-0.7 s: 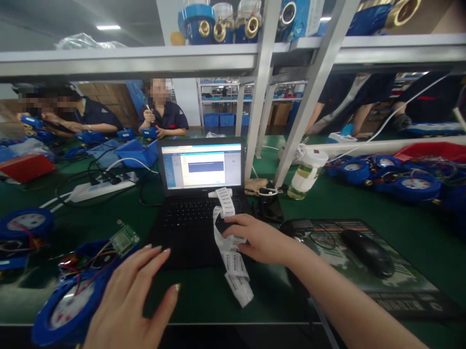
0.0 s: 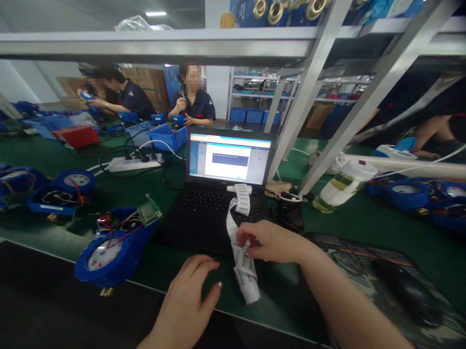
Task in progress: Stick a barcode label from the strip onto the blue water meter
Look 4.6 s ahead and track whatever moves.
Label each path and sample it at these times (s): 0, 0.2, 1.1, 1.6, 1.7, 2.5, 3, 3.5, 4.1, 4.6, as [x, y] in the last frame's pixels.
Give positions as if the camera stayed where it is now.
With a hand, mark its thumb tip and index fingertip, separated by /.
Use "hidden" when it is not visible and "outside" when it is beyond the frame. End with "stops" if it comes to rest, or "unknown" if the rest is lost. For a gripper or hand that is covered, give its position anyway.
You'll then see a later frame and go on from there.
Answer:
long strip of barcode labels: [241, 244] [239, 243] [230, 235] [237, 236] [244, 238] [240, 231] [238, 233] [239, 213] [257, 216] [263, 211]
left hand: [213, 282]/[219, 268] [214, 276]/[221, 267] [233, 243]/[226, 219] [235, 260]/[234, 240] [244, 269]/[249, 255] [233, 208]/[229, 201] [236, 183]/[235, 177] [227, 149]/[217, 126] [245, 144]/[234, 117] [247, 155]/[240, 130]
right hand: [251, 251]/[242, 245] [245, 248]/[237, 243] [243, 240]/[233, 217] [252, 212]/[249, 209] [247, 218]/[244, 208] [249, 212]/[242, 202] [251, 224]/[240, 215] [254, 212]/[248, 208] [261, 204]/[258, 203] [269, 195]/[265, 184]

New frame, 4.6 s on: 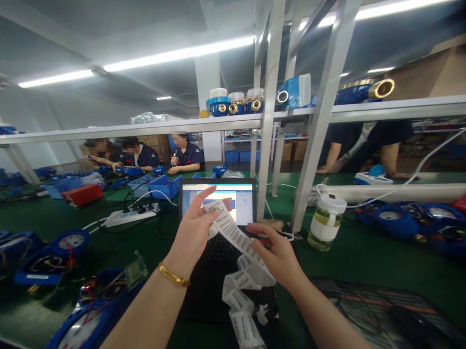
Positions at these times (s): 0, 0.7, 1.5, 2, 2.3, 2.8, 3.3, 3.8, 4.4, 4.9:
long strip of barcode labels: [245, 260] [248, 267] [253, 265] [255, 267] [250, 263] [257, 269] [261, 275] [262, 276] [257, 280] [257, 282]
single barcode label: hidden hidden hidden hidden hidden hidden hidden hidden [248, 236] [249, 247]
left hand: [220, 209]/[216, 188] [218, 202]/[211, 182] [225, 211]/[217, 190] [234, 217]/[226, 193] [217, 204]/[207, 184] [229, 218]/[222, 197] [249, 229]/[239, 204] [250, 234]/[241, 213] [246, 235]/[247, 225] [230, 231]/[225, 220]
right hand: [252, 241]/[249, 229] [256, 246]/[254, 249] [262, 239]/[256, 226] [253, 246]/[254, 252] [255, 249]/[253, 252] [260, 242]/[254, 234] [267, 241]/[267, 240] [268, 243]/[261, 234] [267, 242]/[260, 243] [261, 250]/[263, 251]

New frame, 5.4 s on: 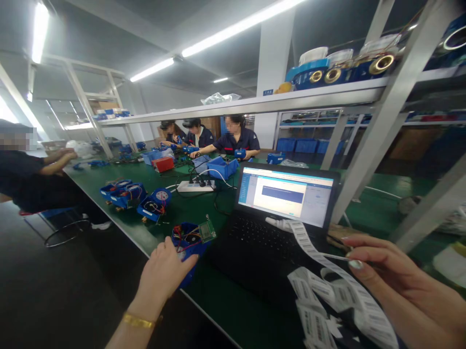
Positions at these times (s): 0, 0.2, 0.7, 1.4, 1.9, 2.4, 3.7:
blue water meter with exposed circuit board: [183, 250] [186, 246] [180, 245] [176, 238] [173, 234] stops
single barcode label: [335, 257] [300, 260] [221, 218] [207, 222] [183, 237] stops
left hand: [194, 251]/[170, 236] [182, 259]/[179, 231] [165, 244]/[190, 224] [168, 244]/[188, 222] stops
right hand: [349, 262]/[346, 262] [314, 261]/[314, 264] [200, 266]/[219, 225] [210, 230]/[212, 224] [192, 231]/[188, 234] stops

